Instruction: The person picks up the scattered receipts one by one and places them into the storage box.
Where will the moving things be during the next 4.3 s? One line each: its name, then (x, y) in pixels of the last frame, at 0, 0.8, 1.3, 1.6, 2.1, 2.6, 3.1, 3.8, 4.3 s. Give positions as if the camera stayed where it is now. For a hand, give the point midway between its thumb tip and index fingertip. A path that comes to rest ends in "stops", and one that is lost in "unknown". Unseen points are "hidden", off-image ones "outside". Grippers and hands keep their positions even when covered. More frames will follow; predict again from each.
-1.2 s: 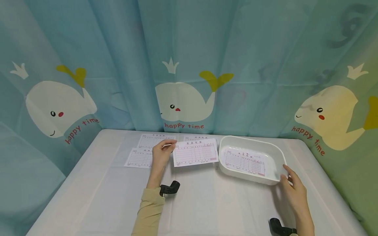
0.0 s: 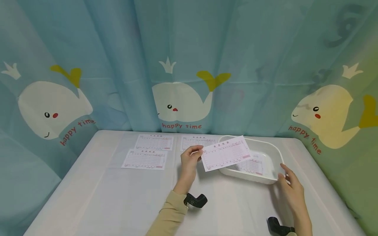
white receipt with red print: (226, 153) (247, 149) (247, 153) (244, 156) (244, 159) (242, 163) stops
left hand: (202, 149) (224, 142) (231, 141) (233, 143) (236, 144) (234, 144) (226, 146) (200, 150) (180, 151)

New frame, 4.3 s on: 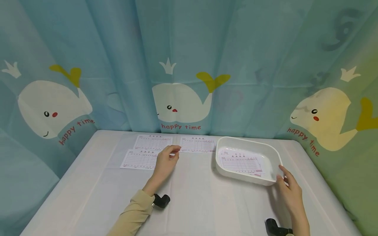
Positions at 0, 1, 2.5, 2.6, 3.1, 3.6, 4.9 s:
white receipt with red print: (142, 159) (142, 159) (145, 160) (145, 160) (145, 159) (147, 162) (169, 157)
left hand: (179, 151) (138, 149) (130, 152) (130, 152) (130, 152) (130, 153) (147, 153)

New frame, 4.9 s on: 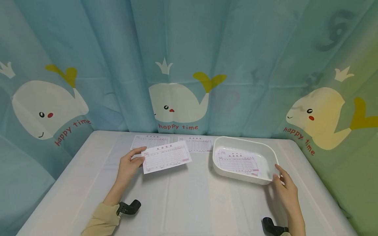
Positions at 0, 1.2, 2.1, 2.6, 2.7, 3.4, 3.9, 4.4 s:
white receipt with red print: (166, 157) (203, 154) (231, 152) (237, 156) (238, 157) (240, 159) (239, 159) (237, 164)
left hand: (144, 153) (182, 149) (211, 145) (221, 145) (223, 145) (231, 146) (230, 145) (220, 144)

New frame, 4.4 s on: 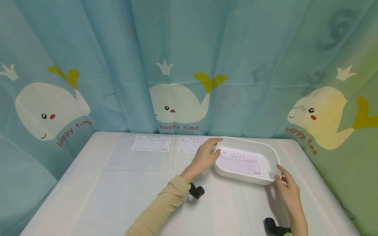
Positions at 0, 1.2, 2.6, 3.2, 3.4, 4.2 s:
left hand: (221, 144) (189, 138) (183, 140) stops

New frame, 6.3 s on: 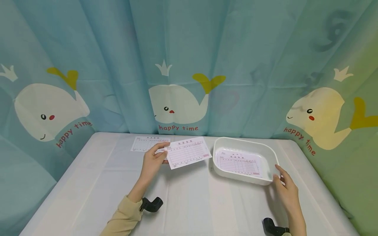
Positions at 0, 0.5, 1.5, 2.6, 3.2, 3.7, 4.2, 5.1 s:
white receipt with red print: (188, 153) (193, 153) (228, 153) (242, 159) (243, 159) (238, 162) stops
left hand: (168, 149) (173, 147) (209, 143) (227, 145) (228, 145) (222, 144) (211, 146) (175, 147)

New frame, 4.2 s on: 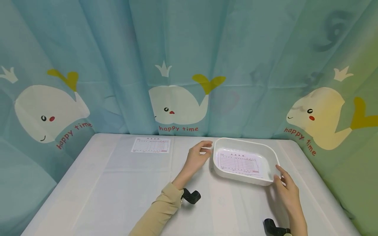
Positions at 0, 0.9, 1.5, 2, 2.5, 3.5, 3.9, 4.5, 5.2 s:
left hand: (211, 147) (175, 148) (151, 142) (138, 139) (136, 139) (137, 142) (139, 142) (136, 142) (136, 145)

